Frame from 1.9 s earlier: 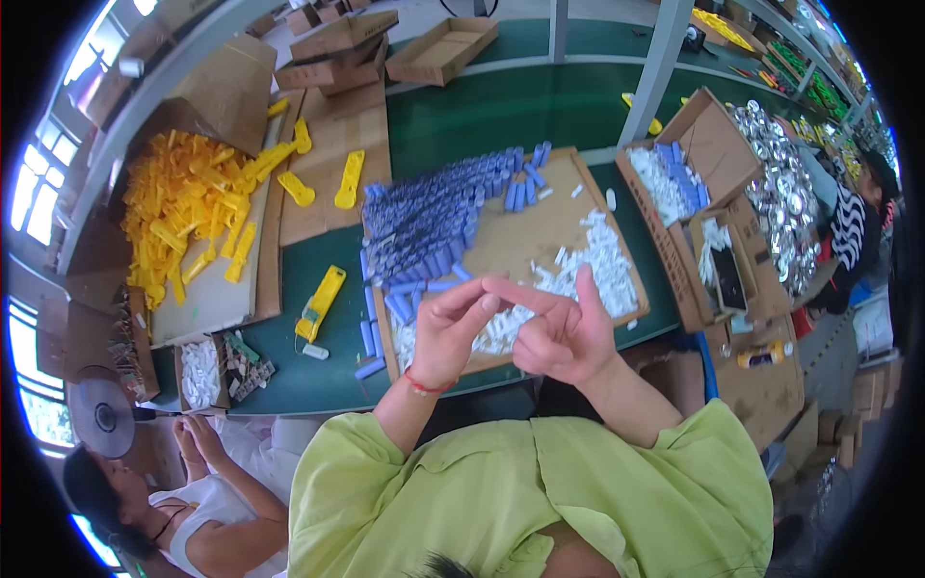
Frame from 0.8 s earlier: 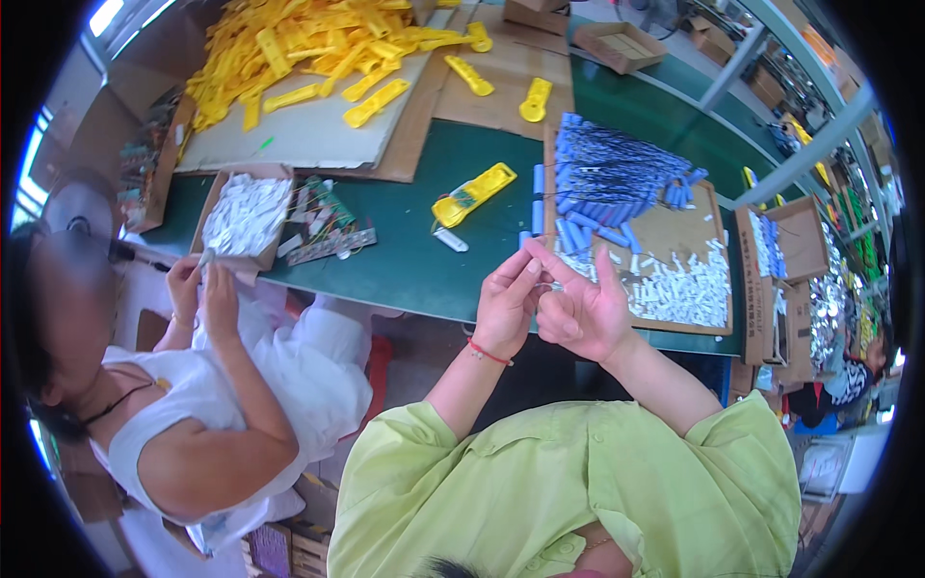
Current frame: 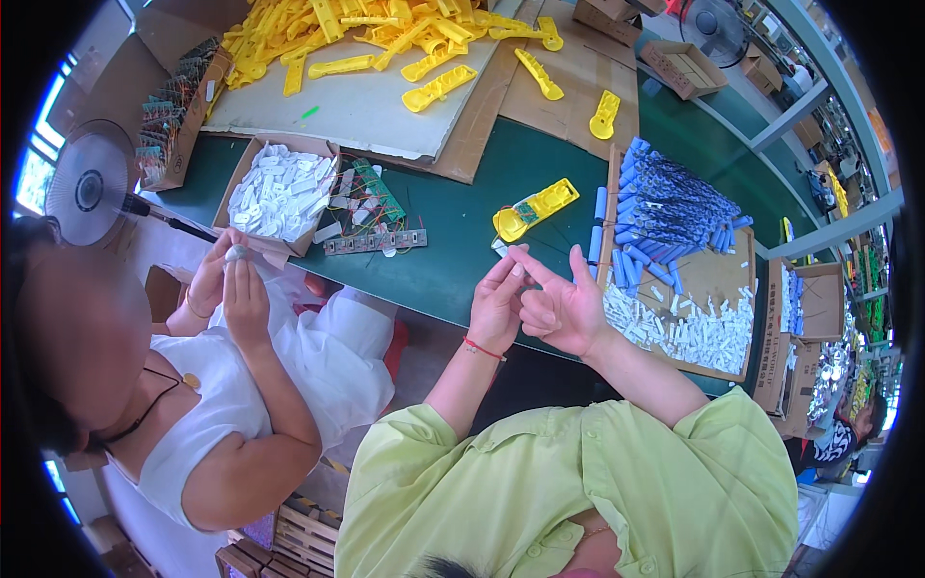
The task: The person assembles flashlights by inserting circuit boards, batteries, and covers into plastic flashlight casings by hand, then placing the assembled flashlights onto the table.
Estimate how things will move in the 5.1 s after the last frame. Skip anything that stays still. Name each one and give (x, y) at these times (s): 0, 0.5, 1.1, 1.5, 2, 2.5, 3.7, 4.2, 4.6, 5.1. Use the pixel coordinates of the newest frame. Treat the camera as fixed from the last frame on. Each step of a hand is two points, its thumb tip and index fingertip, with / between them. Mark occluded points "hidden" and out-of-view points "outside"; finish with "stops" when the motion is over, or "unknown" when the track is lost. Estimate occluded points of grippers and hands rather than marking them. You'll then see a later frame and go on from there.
yellow flashlight casing with circuit board: (536, 208) (536, 208) (540, 205) (658, 200) (649, 254) (664, 279) (659, 268) (628, 267) (567, 267) (608, 273)
left hand: (521, 266)/(525, 247) (463, 258)/(463, 244) (523, 229)/(512, 210) (656, 216)/(650, 200) (635, 296)/(633, 269) (643, 325)/(642, 290) (651, 320)/(633, 269) (609, 286)/(608, 268) (556, 285)/(548, 270) (597, 290)/(593, 271)
right hand: (577, 245)/(510, 251) (600, 298)/(552, 317) (640, 333)/(605, 334) (603, 308)/(592, 271) (725, 249)/(727, 228) (695, 257)/(712, 231) (682, 280)/(669, 287) (620, 313)/(630, 314) (638, 280)/(639, 280) (642, 295)/(645, 281)

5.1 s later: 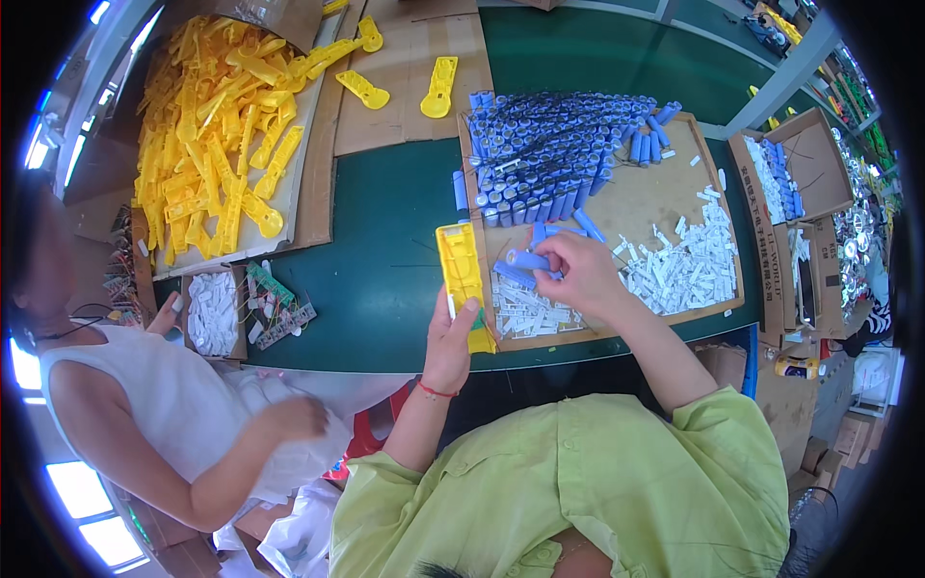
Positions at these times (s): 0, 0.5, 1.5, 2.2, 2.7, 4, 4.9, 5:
yellow flashlight casing with circuit board: (464, 282) (507, 289) (490, 337) (511, 314) (531, 296) (492, 221) (568, 66) (568, 66)
yellow flashlight casing: (439, 87) (439, 87) (439, 87) (439, 87) (439, 87) (439, 87) (433, 89) (423, 95)
blue cylindrical battery: (529, 260) (512, 260) (493, 321) (515, 298) (536, 282) (490, 195) (561, 51) (561, 51)
small white plastic clip: hidden hidden hidden (593, 277) (556, 246) hidden hidden hidden
left hand: (470, 299)/(467, 275) (517, 308)/(517, 280) (486, 310)/(506, 312) (525, 295)/(529, 285) (549, 289)/(546, 268) (479, 185)/(499, 180) (418, 264)/(412, 245) (408, 269)/(404, 251)
right hand: (539, 275)/(537, 256) (532, 288)/(529, 278) (571, 290)/(570, 273) (598, 281)/(600, 272) (568, 245)/(570, 242) (526, 256)/(532, 263) (442, 116)/(441, 108) (438, 118)/(438, 112)

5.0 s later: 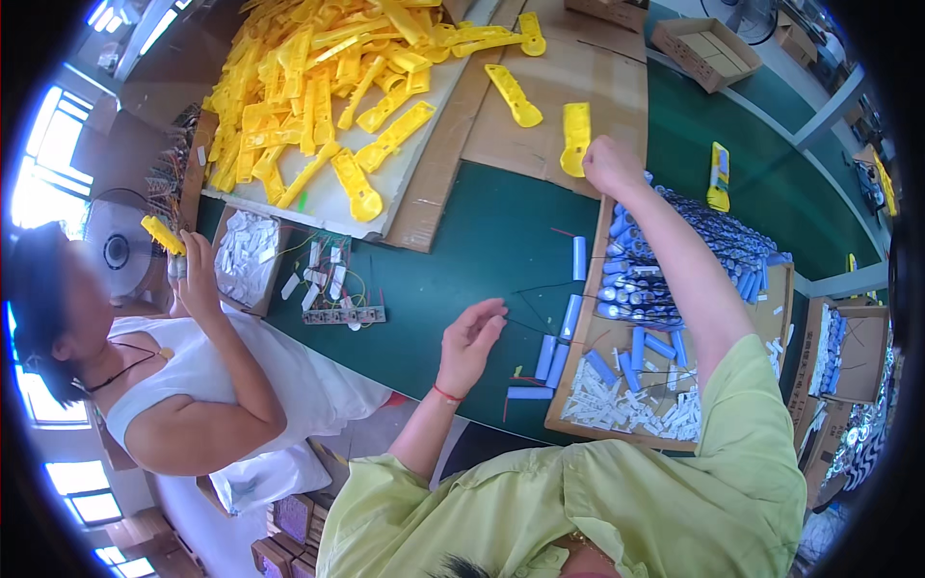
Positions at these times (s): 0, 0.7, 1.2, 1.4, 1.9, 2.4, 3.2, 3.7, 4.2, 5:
yellow flashlight casing: (575, 139) (365, 366) (330, 363) (318, 355) (331, 332) (347, 337) (323, 361) (280, 356) (298, 366) (505, 364)
white oval switch cover: hidden hidden (265, 250) (260, 252) (359, 365) (369, 362) (339, 378) (302, 380) (348, 396) (481, 390)
green circuit board with wired white parts: hidden hidden hidden hidden hidden hidden (318, 236) (309, 263) (396, 354) (509, 408)
left hand: (500, 320)/(500, 297) (383, 386)/(369, 368) (360, 385)/(362, 366) (350, 376)/(351, 353) (389, 362)/(361, 328) (407, 370)/(358, 331) (341, 382)/(353, 357) (314, 365)/(314, 344) (385, 362)/(353, 333) (447, 366)/(520, 352)
right hand: (578, 168)/(579, 159) (319, 287)/(310, 278) (277, 264)/(278, 258) (265, 251)/(268, 247) (359, 364)/(363, 335) (364, 360)/(380, 326) (332, 247)/(332, 238) (334, 261)/(322, 257) (439, 366)/(416, 359) (559, 429)/(547, 418)

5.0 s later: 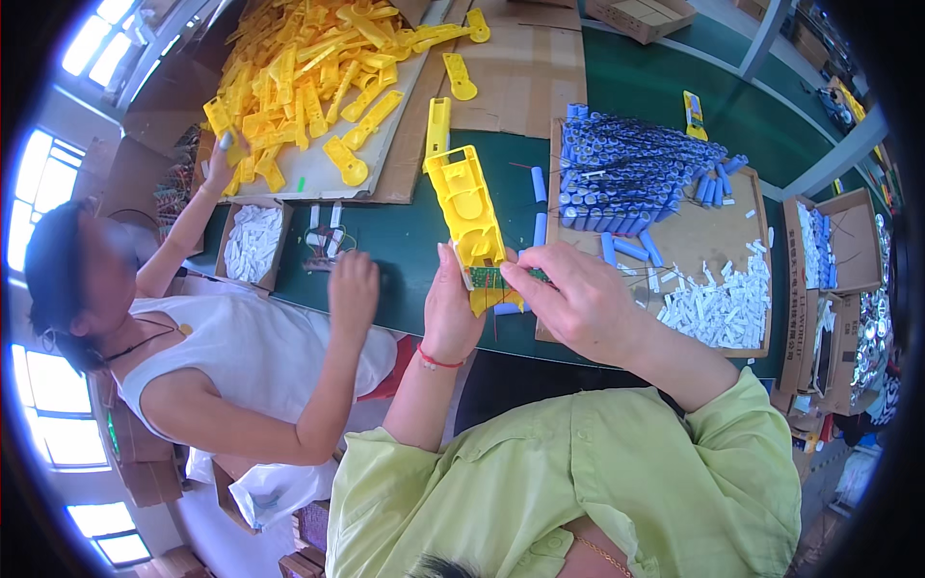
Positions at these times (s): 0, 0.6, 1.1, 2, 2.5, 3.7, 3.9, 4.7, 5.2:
yellow flashlight casing: (471, 224) (494, 232) (483, 230) (461, 223) (474, 219) (413, 209) (434, 214) (490, 233) (516, 234)
white oval switch cover: (461, 269) (476, 255) (469, 249) (442, 250) (456, 249) (425, 237) (420, 235) (476, 255) (507, 271)
green circuit board with wired white parts: (486, 276) (501, 269) (492, 262) (462, 266) (474, 262) (422, 228) (440, 238) (494, 276) hidden
green circuit board with wired white part: (532, 273) hidden hidden hidden (461, 319) stops
left hand: (428, 246)/(490, 232) (490, 269)/(504, 237) (481, 258)/(479, 230) (450, 261)/(453, 222) (464, 260)/(467, 218) (395, 225)/(428, 209) (408, 231)/(443, 220) (467, 260)/(484, 232) (508, 281)/(499, 238)
right hand: (536, 292)/(517, 269) (534, 286)/(521, 263) (517, 268)/(517, 257) (470, 271)/(460, 255) (483, 260)/(472, 242) (514, 301)/(505, 290) (514, 248)/(511, 238) (507, 195)/(498, 165) (538, 185)/(540, 148)

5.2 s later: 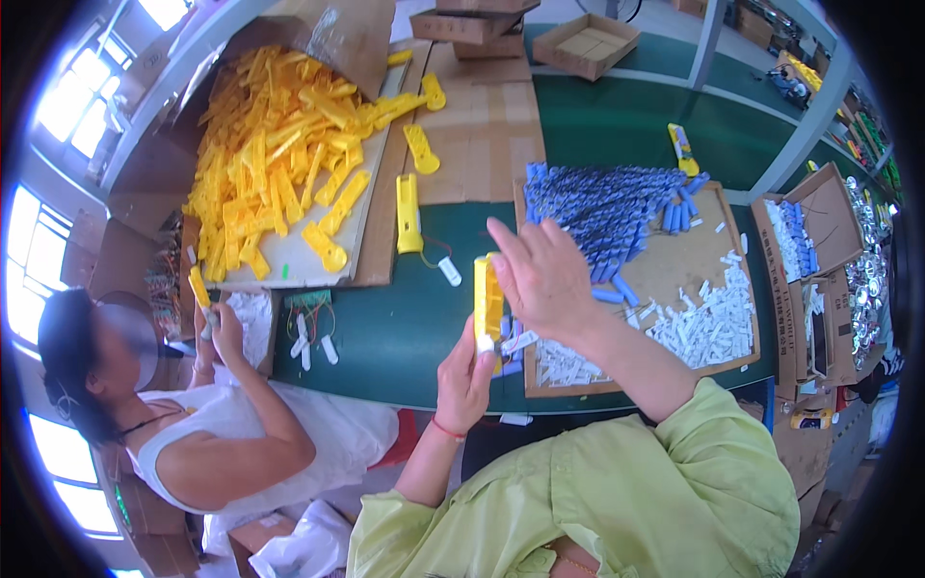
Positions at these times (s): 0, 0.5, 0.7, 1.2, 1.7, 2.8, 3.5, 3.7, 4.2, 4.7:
yellow flashlight casing: (488, 306) (531, 335) (525, 349) (481, 300) (485, 306) (500, 313) (494, 321) (509, 325) (542, 342) (543, 365)
blue cylindrical battery: hidden hidden hidden hidden hidden hidden (578, 325) (594, 329) (547, 322) (546, 354)
white oval switch cover: (484, 342) (509, 366) (500, 369) (473, 322) hidden hidden hidden hidden hidden hidden
green circuit board with wired white parts: hidden hidden hidden (491, 340) (484, 338) (498, 350) (500, 352) (512, 357) (541, 371) hidden
left hand: (487, 352)/(473, 312) (510, 374)/(514, 343) (506, 377)/(511, 340) (469, 327)/(477, 297) (455, 318)/(484, 294) (477, 327)/(506, 309) (494, 337)/(497, 319) (511, 340)/(514, 321) (539, 351)/(542, 330) (538, 372)/(543, 356)
right hand: (500, 262)/(497, 225) (529, 248)/(512, 302) (513, 267)/(512, 323) (498, 300)/(505, 302) (498, 334)/(512, 337) (514, 350)/(528, 353) (588, 333)/(595, 328) (597, 341)/(605, 329) (563, 329)/(552, 309) (554, 328)/(545, 315)

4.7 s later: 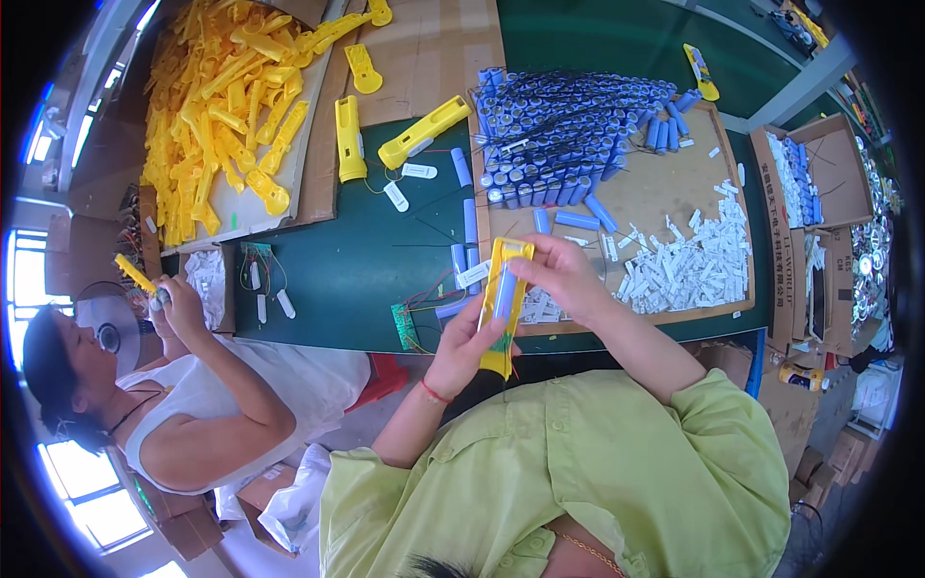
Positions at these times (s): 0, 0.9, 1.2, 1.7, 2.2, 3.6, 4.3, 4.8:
yellow flashlight casing: (503, 303) (380, 311) (249, 242) (448, 304) (504, 275) (605, 73) (578, 50) (578, 50)
yellow flashlight casing with circuit board: (423, 131) (423, 131) (423, 131) (423, 131) (423, 131) (428, 117) (317, 123) (350, 248)
blue cylindrical battery: (506, 290) (397, 303) (276, 216) (455, 284) (507, 268) hidden hidden hidden
green circuit board with wired white part: (405, 327) (319, 240) (300, 218) (311, 196) stops
small white plastic clip: hidden hidden hidden (513, 271) (561, 250) hidden hidden hidden
left hand: (496, 313)/(504, 292) (398, 314)/(393, 307) (288, 230)/(287, 231) (459, 295)/(469, 281) (520, 290)/(517, 262) (431, 142)/(411, 115) (301, 126)/(345, 107) (386, 261)/(380, 225)
right hand: (513, 261)/(504, 245) (449, 316)/(435, 304) (503, 287)/(499, 281) (527, 275)/(525, 266) (565, 269)/(574, 255) (625, 46)/(626, 45) (432, 248)/(391, 196) (423, 106)/(418, 102)

